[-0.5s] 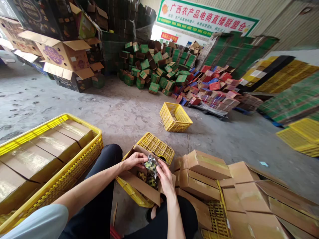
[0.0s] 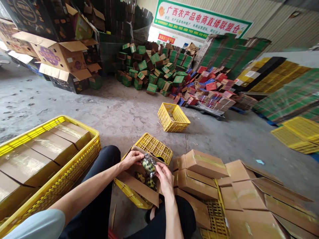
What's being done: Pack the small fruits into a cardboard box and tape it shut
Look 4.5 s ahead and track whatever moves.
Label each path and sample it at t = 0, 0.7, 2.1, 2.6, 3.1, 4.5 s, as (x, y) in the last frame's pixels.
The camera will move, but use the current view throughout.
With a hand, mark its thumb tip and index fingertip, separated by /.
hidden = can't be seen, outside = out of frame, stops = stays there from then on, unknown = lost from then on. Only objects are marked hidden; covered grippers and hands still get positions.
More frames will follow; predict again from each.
left hand: (145, 155)/(144, 158) (147, 164)/(150, 161) (145, 159)/(148, 156) (145, 164)/(147, 156) (147, 166)/(150, 163) (146, 165)/(147, 162)

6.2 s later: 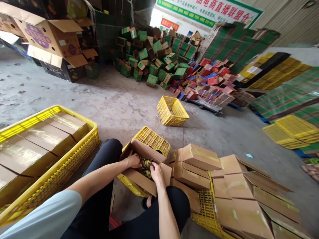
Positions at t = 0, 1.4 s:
right hand: (151, 165)/(150, 162) (147, 166)/(143, 161)

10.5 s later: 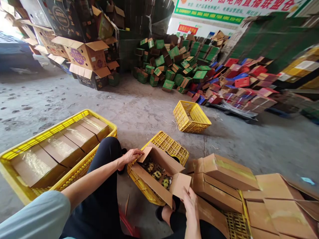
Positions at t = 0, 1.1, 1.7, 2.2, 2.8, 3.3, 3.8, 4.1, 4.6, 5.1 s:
left hand: (138, 155)/(144, 155) (146, 167)/(148, 155) (145, 166)/(148, 156) (145, 166)/(148, 156) (144, 166)/(148, 156) (144, 165)/(148, 156) (145, 165)/(148, 156) (145, 164)/(148, 156) (142, 159)/(148, 156) (143, 157)/(146, 155)
right hand: (182, 186)/(181, 188) (182, 185)/(180, 186) (181, 185)/(179, 185) (179, 183)/(180, 180) (174, 181)/(178, 175) (167, 180)/(175, 174) (165, 182)/(171, 175) (166, 183)/(170, 176) (177, 198)/(169, 177) (171, 198)/(170, 177)

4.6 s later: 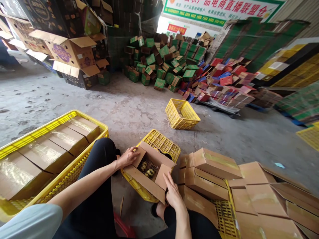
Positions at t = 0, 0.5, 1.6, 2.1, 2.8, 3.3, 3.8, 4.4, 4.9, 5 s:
left hand: (135, 158)/(140, 154) (135, 156)/(138, 154) (137, 157)/(138, 152) (136, 158)/(138, 148) (136, 158)/(138, 145) (135, 158)/(138, 145) (136, 158)/(139, 150) stops
right hand: (169, 192)/(162, 173) (163, 193)/(162, 173) (164, 180)/(165, 171) (165, 179)/(175, 168) (175, 168)/(172, 168) (170, 172)/(170, 170) (168, 172)/(168, 172) stops

